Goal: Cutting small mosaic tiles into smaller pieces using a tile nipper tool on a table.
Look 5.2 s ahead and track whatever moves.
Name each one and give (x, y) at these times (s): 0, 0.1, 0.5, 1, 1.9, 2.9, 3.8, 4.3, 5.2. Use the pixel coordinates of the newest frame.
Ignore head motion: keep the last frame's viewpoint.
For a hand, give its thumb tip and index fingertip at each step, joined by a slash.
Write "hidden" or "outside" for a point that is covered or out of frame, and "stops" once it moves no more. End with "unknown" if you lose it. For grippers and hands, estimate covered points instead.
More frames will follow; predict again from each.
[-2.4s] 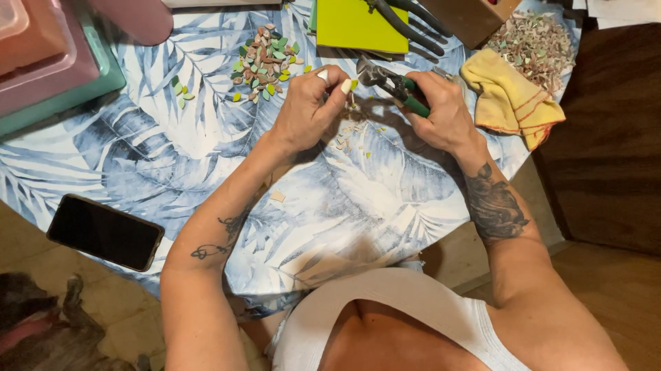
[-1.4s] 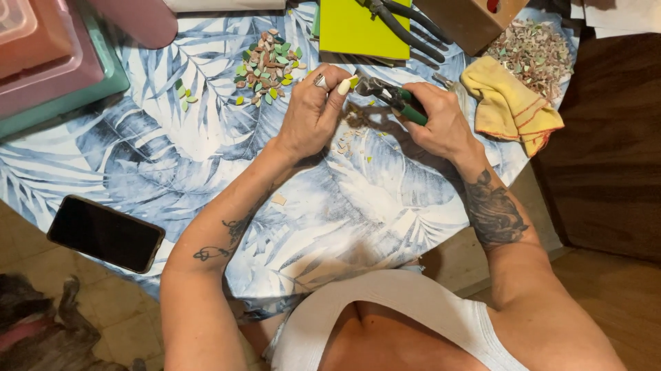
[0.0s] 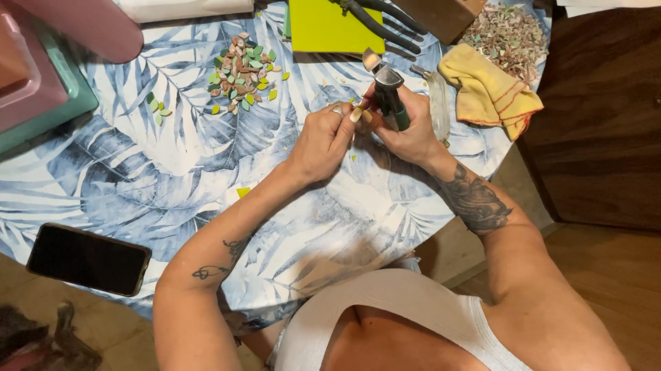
green-handled tile nippers: (388, 91) (387, 94) (379, 94) (370, 90) (369, 99) stops
small lime leaf-shaped tile piece: (358, 107) (358, 108) (351, 105) (326, 83) (328, 88) (328, 90) stops
left hand: (355, 111)/(355, 133) (352, 111)/(354, 131) (342, 110)/(345, 117) (318, 80)/(314, 102) (319, 84)/(314, 97) (320, 87)/(316, 100) (319, 89)/(314, 99) (318, 89)/(312, 103) (317, 91)/(312, 105)
right hand: (361, 112)/(364, 98) (361, 115)/(365, 100) (366, 108)/(364, 96) (377, 105)/(378, 85) (382, 111)/(379, 98) (388, 112)/(383, 103) (383, 114)/(380, 102) (383, 115)/(376, 99) (391, 112)/(387, 112)

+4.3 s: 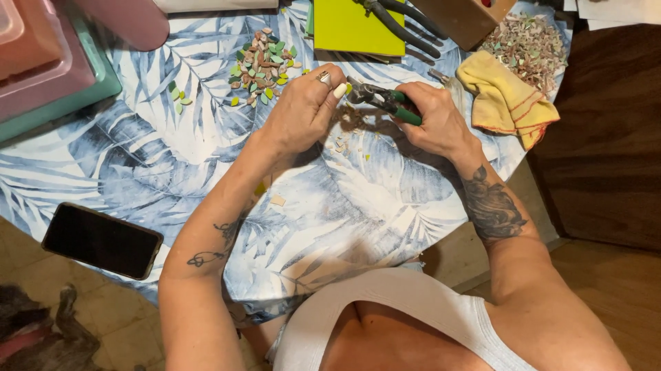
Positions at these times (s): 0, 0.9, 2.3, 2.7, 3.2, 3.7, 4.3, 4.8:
green-handled tile nippers: (385, 100) (387, 102) (408, 113) (410, 111) (410, 111) (398, 94) (381, 113) (382, 115)
small lime leaf-shaped tile piece: (348, 88) (348, 90) (355, 94) (357, 94) (354, 96) (345, 86) (342, 108) (341, 108)
left hand: (341, 85)/(334, 99) (340, 88)/(333, 101) (351, 99)/(343, 113) (352, 94)/(348, 103) (346, 89)/(348, 99) (341, 85)/(331, 97) (344, 97)/(327, 105) (344, 95)/(325, 108)
right hand: (400, 116)/(394, 100) (408, 114)/(405, 113) (377, 141)/(375, 125) (380, 139)/(381, 125) (385, 137)/(383, 121) (405, 111)/(395, 94) (403, 128)/(389, 104) (403, 126)/(393, 112)

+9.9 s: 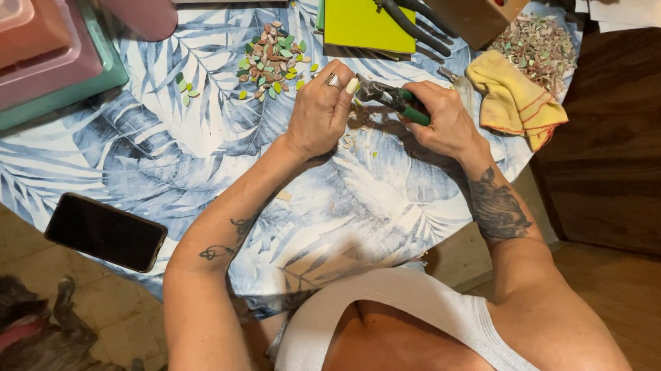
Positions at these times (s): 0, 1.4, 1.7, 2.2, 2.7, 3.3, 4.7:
left hand: (350, 83)/(343, 94) (349, 86)/(346, 95) (349, 88)/(344, 98) (349, 87)/(344, 101) (352, 89)/(344, 100) (346, 97)/(345, 100) (347, 96)/(344, 101)
right hand: (407, 118)/(402, 95) (407, 119)/(402, 99) (408, 117)/(403, 103) (418, 116)/(416, 112) (407, 118)/(401, 100) (414, 119)/(405, 106) (411, 119)/(404, 106)

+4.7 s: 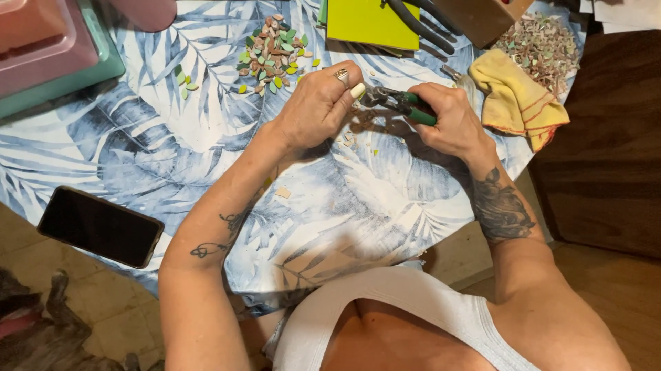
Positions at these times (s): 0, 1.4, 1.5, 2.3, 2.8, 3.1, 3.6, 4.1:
green-handled tile nippers: (401, 103) (401, 103) (401, 102) (418, 76) (427, 70) stops
small lime leaf-shaped tile piece: (362, 94) (362, 93) (362, 94) (366, 85) (327, 96) (307, 102) (280, 110) (280, 110)
left hand: (352, 92)/(348, 97) (353, 92)/(351, 97) (352, 92)/(348, 97) (364, 81)/(358, 98) (298, 72)/(281, 75) (274, 110)/(271, 108) (269, 101)/(259, 92) (261, 180)/(265, 167)
right hand: (415, 118)/(408, 104) (421, 118)/(413, 110) (417, 118)/(409, 107) (413, 96)/(412, 84) (416, 94)/(417, 80) stops

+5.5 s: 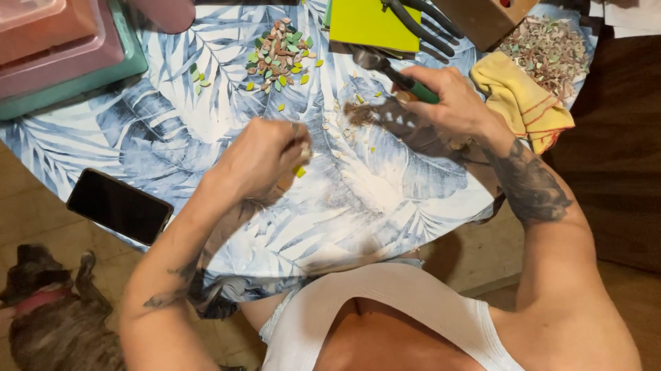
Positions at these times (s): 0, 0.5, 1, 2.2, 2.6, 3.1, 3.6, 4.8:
green-handled tile nippers: (399, 78) (422, 37) (415, 45) (395, 72) (393, 77) (395, 81) (391, 84) (392, 92)
lime square tile piece: (301, 171) hidden hidden (339, 56) (340, 56) (349, 59) (351, 63) (350, 73)
left hand: (307, 143)/(305, 153) (331, 143)/(333, 144) (358, 98)/(364, 104) (338, 59)/(338, 45) (338, 60)/(332, 55) (346, 63)/(341, 52) (349, 65)/(342, 49) (343, 68)/(348, 82)
right hand: (403, 101)/(398, 93) (409, 72)/(398, 80) (410, 87)/(402, 76) (403, 91)/(404, 67) (404, 94)/(402, 74) (408, 96)/(404, 77) (403, 102)/(399, 73) (403, 99)/(405, 91)

